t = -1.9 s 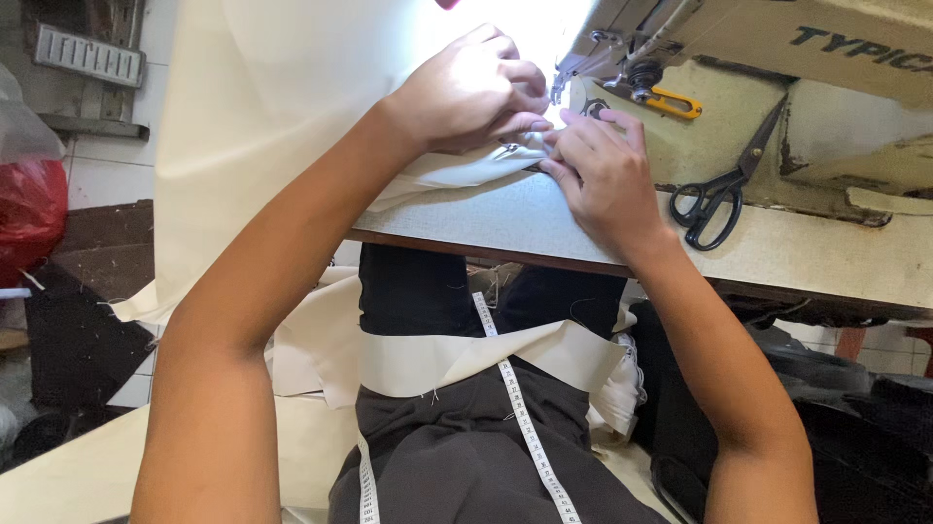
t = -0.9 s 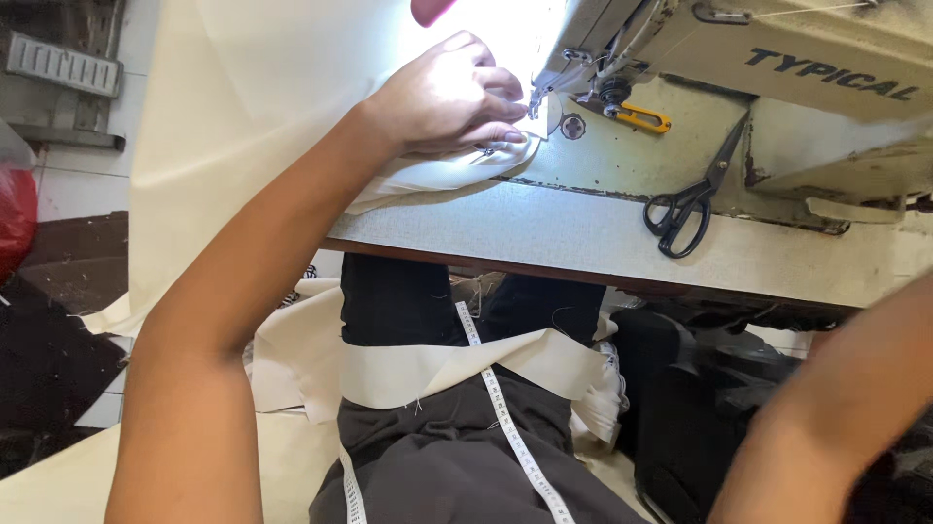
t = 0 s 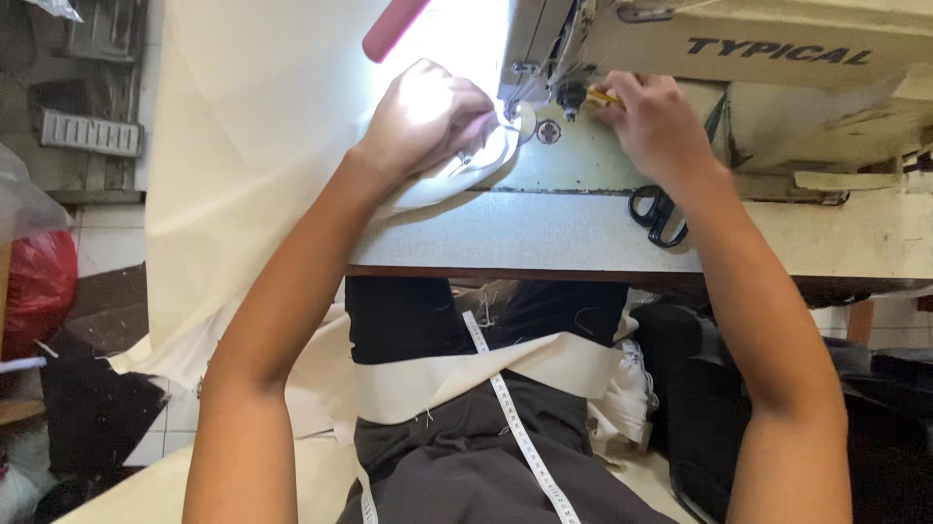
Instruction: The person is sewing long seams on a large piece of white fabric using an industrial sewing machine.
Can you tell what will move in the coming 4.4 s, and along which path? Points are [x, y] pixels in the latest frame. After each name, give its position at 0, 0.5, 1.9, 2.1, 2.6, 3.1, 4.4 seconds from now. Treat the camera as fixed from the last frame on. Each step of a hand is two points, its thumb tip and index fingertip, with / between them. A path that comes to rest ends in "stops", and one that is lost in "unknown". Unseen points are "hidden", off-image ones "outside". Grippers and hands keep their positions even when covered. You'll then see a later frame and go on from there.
large white fabric piece with zipper: [284, 124] [287, 121] [300, 108] [274, 112] [285, 154] [319, 241] [380, 255]
yellow thread snips: [601, 96] [568, 115] [568, 115] [606, 92] [630, 99] stops
left hand: [492, 115]/[490, 115] [483, 100]/[486, 104] [488, 106]/[486, 110] [483, 121]/[485, 126] [282, 277]/[236, 239] [442, 399]/[425, 399] [485, 153]/[473, 110]
right hand: [604, 114]/[605, 86] [546, 138]/[603, 132] [548, 125]/[599, 127] [587, 114]/[604, 92] [499, 299]/[491, 285] [450, 344]/[443, 326] [497, 378]/[504, 385]

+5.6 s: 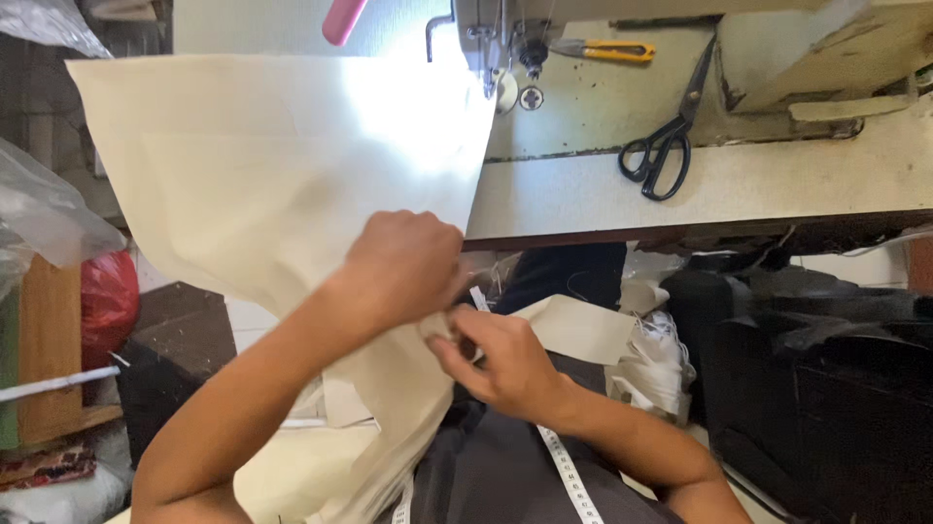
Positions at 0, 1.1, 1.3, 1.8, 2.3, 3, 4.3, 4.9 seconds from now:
large white fabric piece with zipper: [321, 211] [358, 225] [350, 226] [328, 216] [319, 221] [328, 224] [332, 201] [323, 200]
left hand: [488, 273]/[434, 265] [512, 274]/[469, 279] [528, 303]/[481, 283] [469, 305]/[440, 309] [451, 278]/[404, 298] [457, 291]/[432, 306] [474, 171]/[485, 149] [468, 202]/[491, 156]
right hand: [437, 342]/[458, 341] [525, 275]/[513, 284] [544, 189]/[532, 180] [502, 126]/[493, 112] [496, 120]/[494, 122] [493, 143]/[487, 144] [505, 189]/[493, 190] [503, 190]/[492, 192]

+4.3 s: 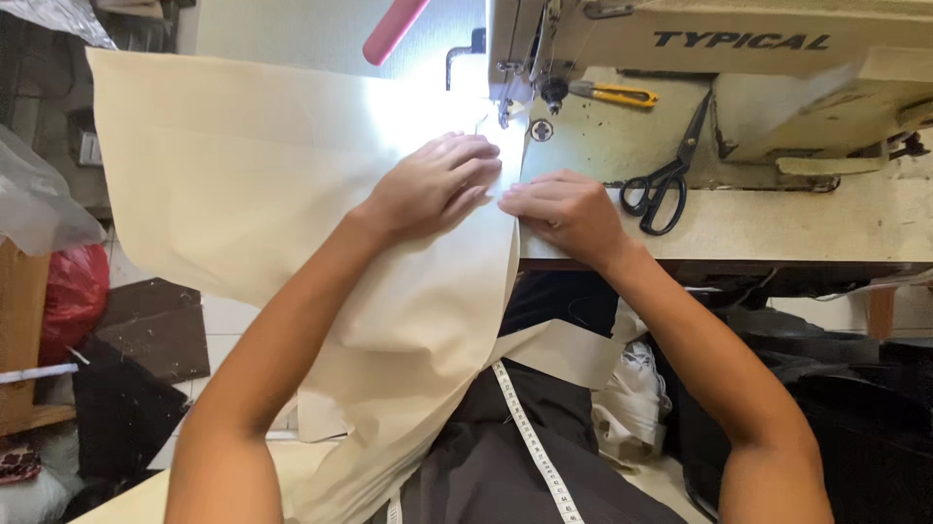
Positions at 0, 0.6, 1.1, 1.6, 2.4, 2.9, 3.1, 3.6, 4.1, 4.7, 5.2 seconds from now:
large white fabric piece with zipper: [343, 204] [333, 202] [345, 189] [360, 195] [342, 211] [345, 212] [319, 208] [343, 222] [352, 223] [335, 208] [332, 200]
left hand: [484, 187]/[495, 167] [475, 216]/[500, 175] [471, 204]/[495, 163] [470, 151]/[493, 114] [466, 148]/[490, 125] [469, 154]/[488, 126] [470, 241]/[449, 216] [492, 386]/[489, 386] [366, 181]/[345, 126] [462, 213]/[465, 153] [481, 235]/[508, 183]
right hand: [512, 207]/[500, 207] [510, 208]/[499, 208] [510, 196]/[500, 193] [514, 147]/[498, 144] unknown

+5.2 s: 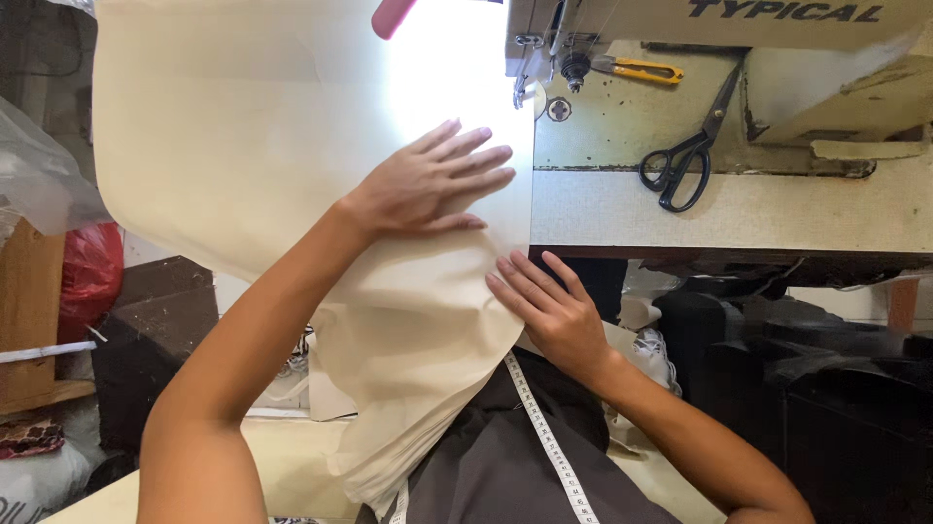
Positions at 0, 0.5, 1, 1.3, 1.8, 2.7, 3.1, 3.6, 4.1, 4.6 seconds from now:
large white fabric piece with zipper: [335, 189] [334, 187] [330, 184] [329, 191] [324, 190] [349, 208] [350, 202] [327, 160] [343, 189] [322, 154]
left hand: [488, 226]/[517, 171] [492, 221]/[516, 152] [478, 229]/[501, 153] [489, 219]/[511, 158] [473, 216]/[512, 182] [471, 156]/[505, 119] [474, 146]/[507, 108] [478, 187]/[511, 153] [472, 136]/[502, 105] [477, 152]/[500, 121]
right hand: [507, 304]/[484, 283] [507, 300]/[484, 280] [506, 303]/[485, 282] [505, 304]/[485, 284] [504, 306]/[485, 283] [536, 250]/[498, 233] [525, 252]/[497, 229] [513, 274]/[493, 246] [534, 241]/[502, 219] [524, 262]/[496, 240]

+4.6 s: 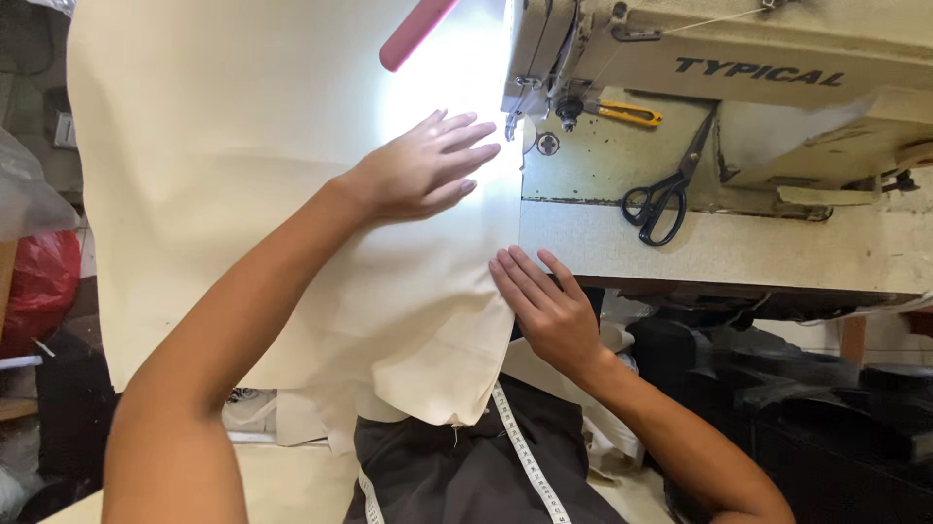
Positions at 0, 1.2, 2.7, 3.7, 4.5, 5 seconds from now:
large white fabric piece with zipper: [321, 175] [332, 172] [324, 196] [310, 212] [307, 208] [307, 200]
yellow thread snips: [621, 112] [621, 112] [621, 112] [507, 215] [503, 197] [496, 200]
left hand: [474, 180]/[497, 151] [499, 207]/[517, 173] [482, 225]/[500, 193] [482, 257]/[477, 197] [479, 260]/[473, 185] [486, 229]/[467, 151]
right hand: [518, 289]/[491, 266] [757, 202]/[805, 188] outside [494, 224]/[509, 216] [493, 208]/[508, 189] [495, 203]/[509, 196]

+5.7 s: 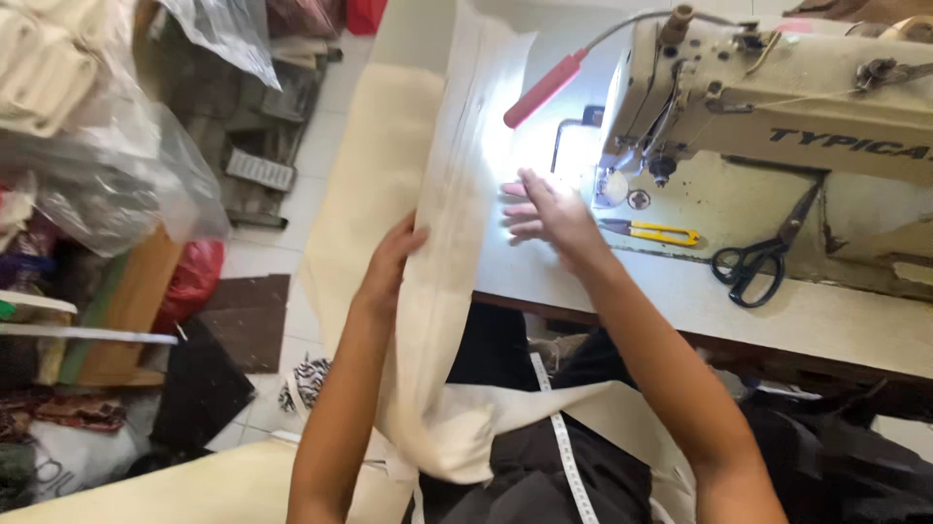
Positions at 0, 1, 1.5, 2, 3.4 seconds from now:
large white fabric piece with zipper: [430, 240] [398, 277] [390, 277] [385, 291] [370, 260]
left hand: [439, 228]/[439, 199] [413, 166]/[431, 178] [394, 159]/[415, 159] [396, 237]/[402, 215] [344, 190]/[372, 194]
right hand: [522, 174]/[522, 172] [444, 205]/[451, 202] [429, 226]/[435, 224] [417, 230]/[424, 229] [391, 312]/[407, 281]

